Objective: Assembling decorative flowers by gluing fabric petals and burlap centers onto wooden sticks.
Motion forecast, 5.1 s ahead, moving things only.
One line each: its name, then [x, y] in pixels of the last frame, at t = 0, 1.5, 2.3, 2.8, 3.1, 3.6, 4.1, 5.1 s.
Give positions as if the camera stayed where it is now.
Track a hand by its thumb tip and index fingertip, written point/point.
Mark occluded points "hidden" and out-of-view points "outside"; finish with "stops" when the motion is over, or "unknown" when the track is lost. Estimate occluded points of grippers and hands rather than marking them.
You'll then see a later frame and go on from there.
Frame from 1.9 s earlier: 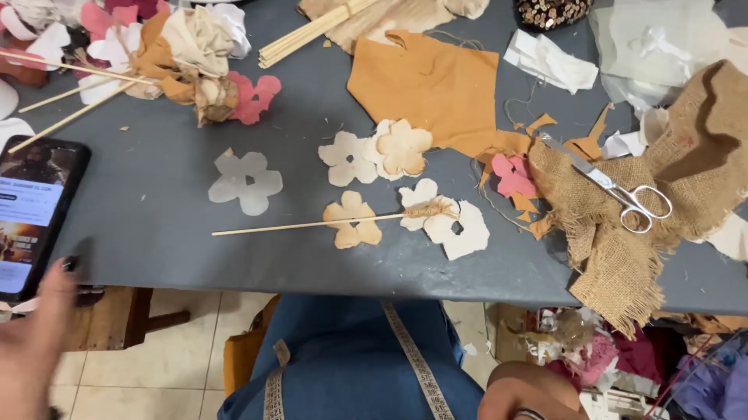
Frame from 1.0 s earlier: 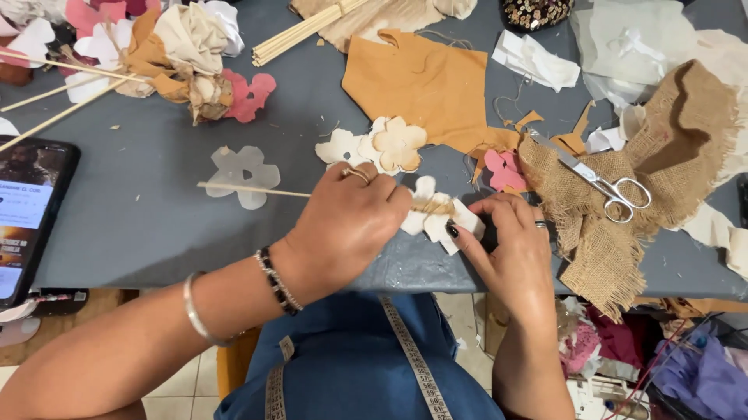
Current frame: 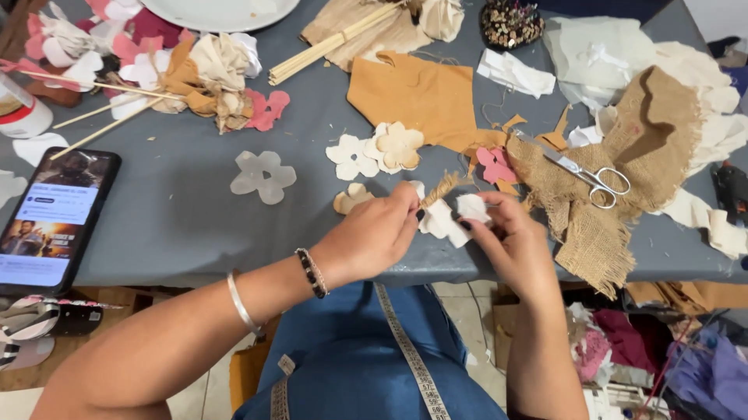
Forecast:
wooden stick with burlap tip: [421, 208] [429, 216] [420, 250] [399, 248] [336, 256] [362, 284] [484, 213] [506, 221]
large white fabric flower cutout: [456, 218] [431, 226] [414, 260] [418, 267] [451, 231] [443, 220] [443, 220] [440, 233]
left hand: [413, 217]/[406, 216] [414, 240]/[418, 222] [396, 272]/[413, 255] [385, 262]/[391, 227] [324, 267]/[336, 246] [352, 281]/[364, 271] [354, 226]/[363, 218] [412, 240]/[418, 239]
right hand: [473, 224]/[479, 199] [444, 223]/[443, 209] [433, 234]/[417, 214] [433, 248]/[421, 219] [472, 228]/[475, 199] [412, 312]/[397, 290] [477, 242]/[490, 213] [463, 241]/[465, 215]

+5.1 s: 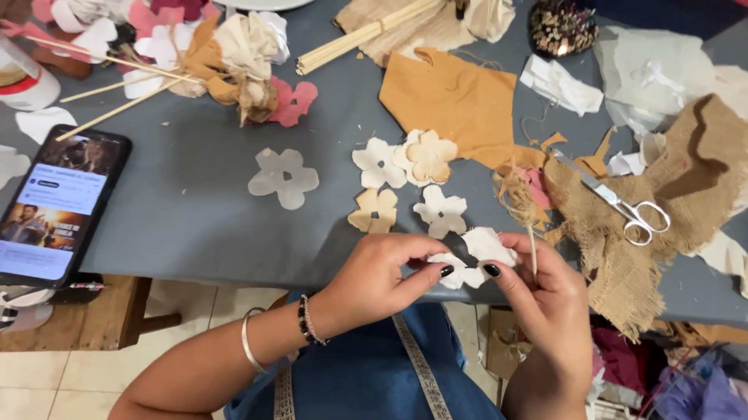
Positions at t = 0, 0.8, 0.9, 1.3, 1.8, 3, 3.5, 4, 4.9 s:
wooden stick with burlap tip: [532, 243] [441, 269] [445, 274] [517, 273] [536, 207] [248, 183] [248, 183] [248, 183] hidden
large white fabric flower cutout: [471, 259] [424, 258] [423, 259] [410, 255] [414, 254] [414, 254] [414, 254] [409, 270] outside
left hand: [444, 269]/[449, 266] [407, 270]/[408, 268] [407, 273]/[411, 275] [390, 265]/[393, 270] [217, 212]/[218, 176] [292, 230]/[309, 210] [398, 241]/[402, 219] [394, 256]/[393, 245] outside
right hand: [495, 270]/[499, 242] [469, 304]/[448, 292] [472, 307]/[452, 294] [514, 307]/[499, 293] [534, 250]/[526, 234] outside unknown

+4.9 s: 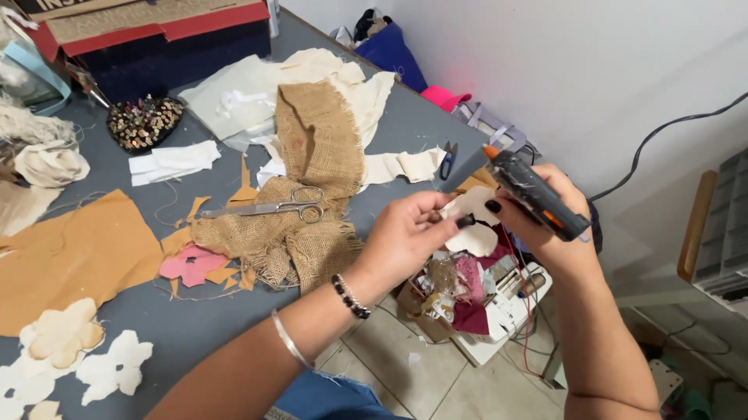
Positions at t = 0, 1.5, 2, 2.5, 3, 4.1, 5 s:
large white fabric flower cutout: [470, 222] [425, 222] [424, 224] [416, 227] [413, 227] [393, 212] outside
black hot glue gun: [536, 195] [482, 242] [477, 243] [483, 236] [484, 237] [481, 240] [391, 139]
left hand: [460, 224]/[460, 203] [406, 209]/[416, 200] [406, 212]/[415, 204] [400, 213]/[410, 205] [396, 214]/[405, 204] [373, 206]/[380, 189] outside
right hand: [498, 197]/[510, 186] [474, 259]/[481, 234] [469, 261]/[480, 233] [474, 250]/[487, 227] [473, 254]/[488, 229] [474, 256]/[480, 228] [327, 220]/[326, 224]

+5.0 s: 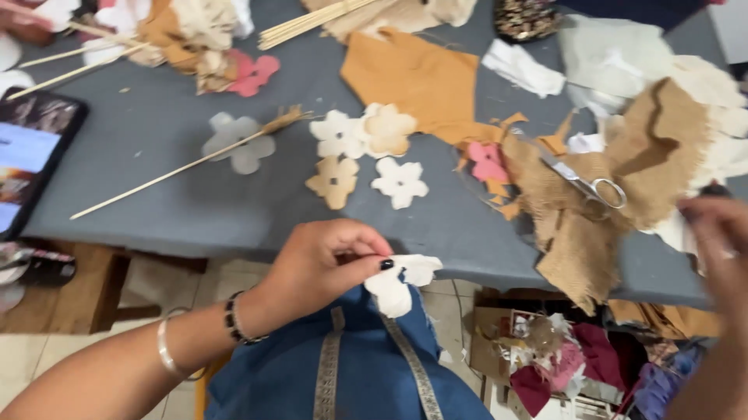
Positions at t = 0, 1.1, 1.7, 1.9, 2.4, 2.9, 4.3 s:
wooden stick with burlap tip: [189, 166] [182, 145] [363, 331] [363, 336] [363, 323] [371, 311] [379, 312]
large white fabric flower cutout: [400, 280] [408, 208] [392, 267] [380, 291] [383, 292] [379, 299] [379, 314]
left hand: [382, 260]/[390, 255] [213, 137]/[212, 139] [352, 323]/[348, 293] [357, 326]/[355, 272] [355, 322]/[369, 279] [350, 318]/[363, 286] [349, 321]/[358, 311]
right hand: [645, 233]/[642, 235] [444, 202]/[438, 200] [430, 262]/[419, 262] [418, 283]/[407, 276] [406, 290]/[398, 280] [406, 293]/[402, 279] [405, 304]/[401, 290]

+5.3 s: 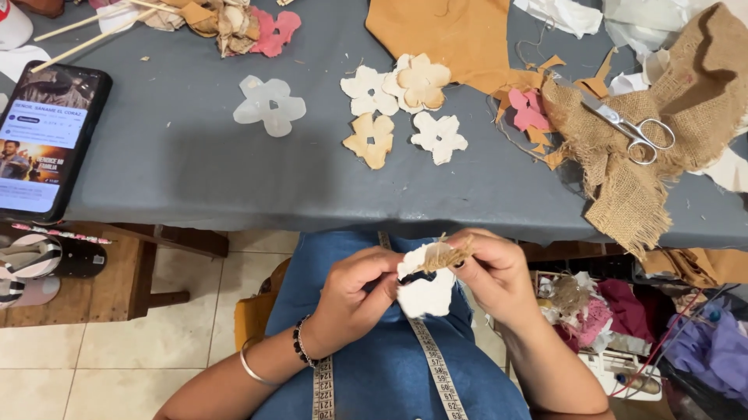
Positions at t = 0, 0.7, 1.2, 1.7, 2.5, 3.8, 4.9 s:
wooden stick with burlap tip: [428, 264] [428, 267] [430, 265] [391, 297] [397, 299] [420, 273] [424, 275]
large white fabric flower cutout: [425, 281] [416, 288] [418, 283] [412, 292] [417, 302] [420, 286] [425, 288]
right hand: [455, 262]/[440, 251] [445, 265]/[425, 256] [435, 266]/[435, 263] [423, 276]/[436, 281] [432, 286]/[429, 283] [438, 267]/[430, 261] [436, 278]/[432, 254]

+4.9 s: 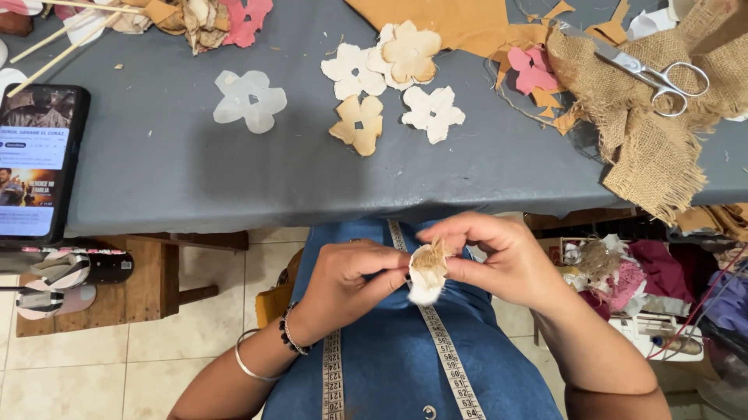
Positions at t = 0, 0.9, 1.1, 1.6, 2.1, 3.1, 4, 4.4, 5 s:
wooden stick with burlap tip: [423, 264] [421, 259] [419, 263] [418, 271] [420, 271] [418, 272] [413, 266] [417, 280] [418, 280]
large white fabric flower cutout: [425, 278] [421, 271] [420, 270] [425, 269] [420, 271] [414, 268] [410, 263] [415, 277] [414, 278]
left hand: [406, 273]/[415, 262] [403, 270]/[412, 265] [401, 270]/[409, 265] [399, 271]/[404, 267] [404, 270]/[407, 261] [402, 274]/[398, 272] [405, 272]/[405, 258] [405, 279]/[408, 272] [408, 273]/[413, 268]
right hand: [435, 267]/[429, 242] [437, 268]/[433, 264] [439, 267]/[464, 252] [439, 248]/[436, 247] [425, 255]/[417, 257] [432, 255]/[423, 254] [416, 271]/[419, 254] [447, 270]/[424, 249] [433, 265]/[425, 260]

